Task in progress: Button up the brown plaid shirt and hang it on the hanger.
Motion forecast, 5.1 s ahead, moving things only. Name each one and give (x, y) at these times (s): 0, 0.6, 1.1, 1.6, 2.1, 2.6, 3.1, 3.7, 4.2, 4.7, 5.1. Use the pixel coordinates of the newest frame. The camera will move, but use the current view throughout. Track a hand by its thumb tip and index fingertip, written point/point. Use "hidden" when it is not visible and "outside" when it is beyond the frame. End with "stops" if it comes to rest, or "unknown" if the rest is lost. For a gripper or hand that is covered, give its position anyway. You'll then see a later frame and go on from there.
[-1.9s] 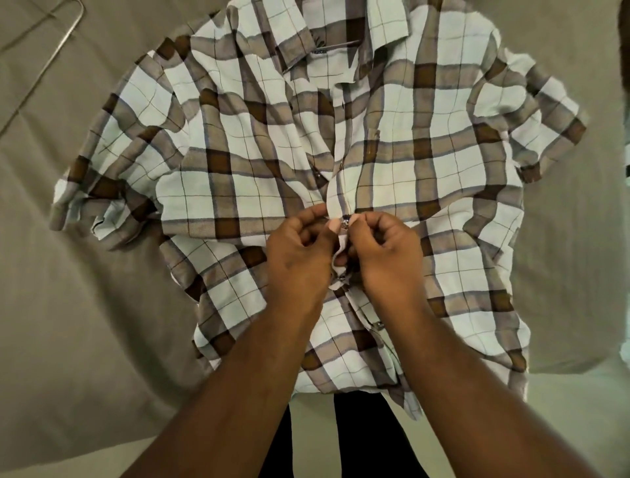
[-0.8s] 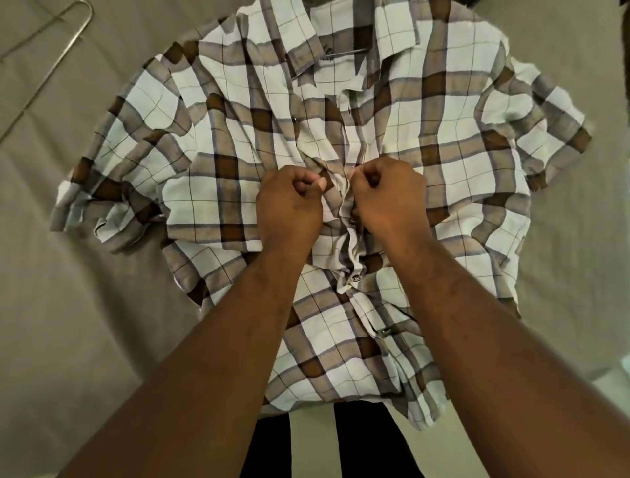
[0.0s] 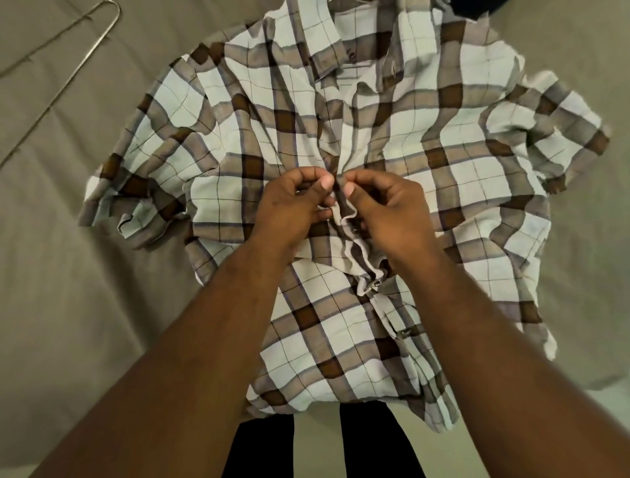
brown plaid shirt: (354, 207) (349, 208) (349, 210) (349, 211) (349, 211) (351, 217) (354, 223) (353, 222) (344, 224) stops
left hand: (327, 178)/(329, 176) (323, 182)/(326, 179) (330, 178)/(330, 179) (323, 185)/(323, 180) (327, 195)/(321, 171) (326, 200)/(323, 178) (332, 159)/(332, 165) (321, 148)/(310, 140) (303, 153)/(305, 148) (304, 151)/(305, 149) (307, 159)/(307, 151)
right hand: (350, 184)/(344, 175) (348, 179)/(338, 178) (331, 183)/(335, 183) (335, 181)/(338, 179) (338, 185)/(339, 194) (345, 188)/(344, 200) (357, 155)/(359, 167) (358, 161)/(361, 159) (326, 157)/(324, 153) (319, 151)/(315, 148) (325, 160)/(317, 167)

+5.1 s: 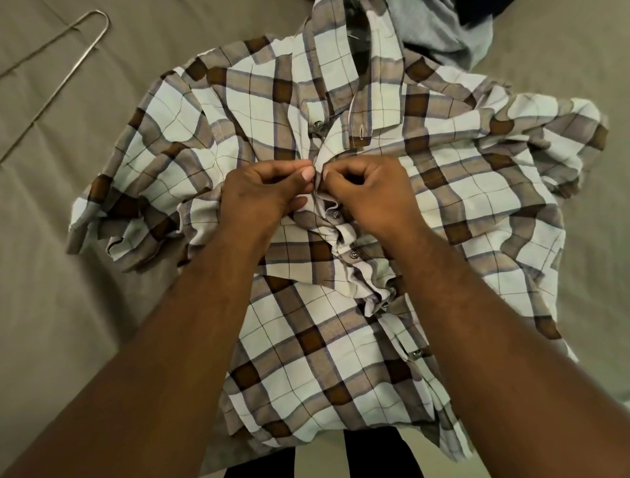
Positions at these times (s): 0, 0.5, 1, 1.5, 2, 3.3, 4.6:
left hand: (308, 171)/(307, 163) (314, 167)/(314, 164) (306, 161)/(312, 158) (310, 158)/(319, 161) (324, 171)/(316, 157) (314, 162)/(313, 156) (322, 162)/(328, 161)
right hand: (327, 172)/(318, 179) (319, 175)/(321, 172) (320, 170)/(326, 165) (323, 166)/(332, 180) (336, 162)/(333, 170) (330, 164)/(334, 172) (343, 172)/(338, 167)

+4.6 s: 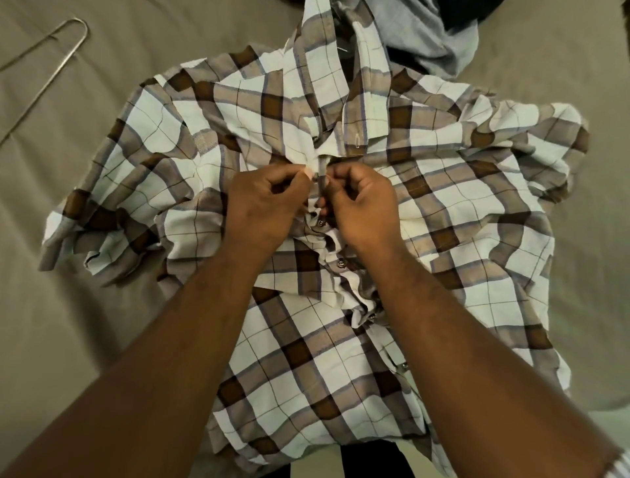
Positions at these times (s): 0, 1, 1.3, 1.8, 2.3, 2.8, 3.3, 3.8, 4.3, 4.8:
brown plaid shirt: (335, 248) (336, 250) (338, 250) (336, 245) (339, 241) (334, 236) (338, 231) (345, 232) (352, 259) (351, 267)
metal wire hanger: (343, 50) (343, 50) (343, 50) (343, 50) (343, 50) (343, 50) (315, 49) (327, 34) (327, 109) (323, 175)
left hand: (306, 170)/(313, 169) (312, 170)/(317, 174) (313, 172)/(318, 176) (327, 112)/(312, 101) (266, 59)/(274, 79) (240, 66)/(267, 72) (246, 36)/(264, 48) (330, 9)/outside (300, 48)/(305, 56) (275, 73)/(273, 91)
right hand: (329, 180)/(323, 175) (328, 183)/(330, 173) (325, 179)/(326, 173) (349, 127)/(371, 117) (358, 114)/(393, 88) (366, 51)/(361, 21) (318, 32)/(328, 7) (330, 35)/(317, 15) (353, 80)/(348, 68) (375, 62)/(369, 72)

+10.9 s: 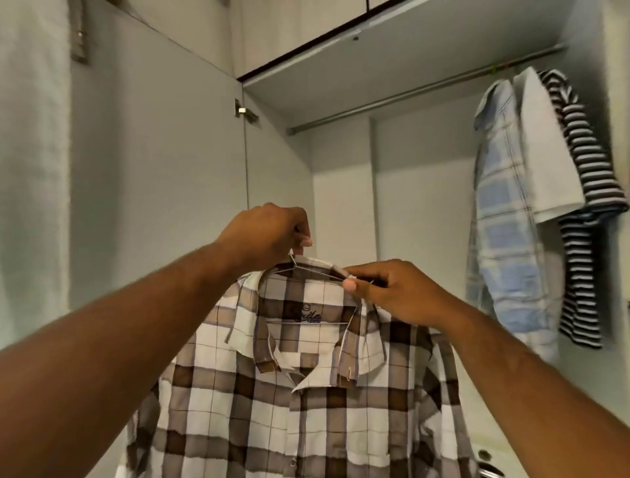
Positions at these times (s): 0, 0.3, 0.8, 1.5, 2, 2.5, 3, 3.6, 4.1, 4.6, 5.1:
brown plaid shirt: (300, 399) (331, 313) (387, 261) (431, 208) (454, 185) (458, 186) (457, 190) (449, 217) (460, 215) (444, 237) hidden
metal wire hanger: (297, 267) (325, 207) (377, 182) (428, 132) (449, 96) (457, 90) (454, 95) (456, 89) (456, 89) hidden hidden
left hand: (308, 235)/(306, 235) (336, 183)/(334, 182) (368, 168)/(373, 169) (386, 166)/(388, 162) (411, 164)/(414, 159) (418, 177)/(421, 172) (411, 179)/(414, 175) (404, 201)/(407, 196) (408, 205)/(410, 202) (482, 310)/(488, 283) outside
right hand: (346, 281)/(337, 274) (407, 229)/(408, 241) (433, 187)/(432, 201) (460, 119)/(467, 121) (469, 92)/(480, 86) (482, 87)/(488, 88) (456, 89)/(467, 90) (482, 124)/(491, 95) (504, 114)/(521, 79) (528, 308)/(544, 275) outside

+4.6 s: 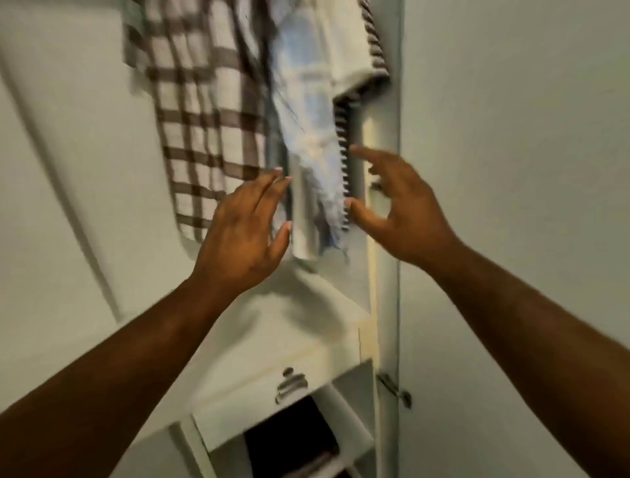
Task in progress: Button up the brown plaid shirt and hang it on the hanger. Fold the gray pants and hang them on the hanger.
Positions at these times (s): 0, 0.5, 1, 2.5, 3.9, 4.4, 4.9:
left hand: (289, 224)/(286, 182) outside unknown
right hand: (350, 203)/(358, 156) outside unknown

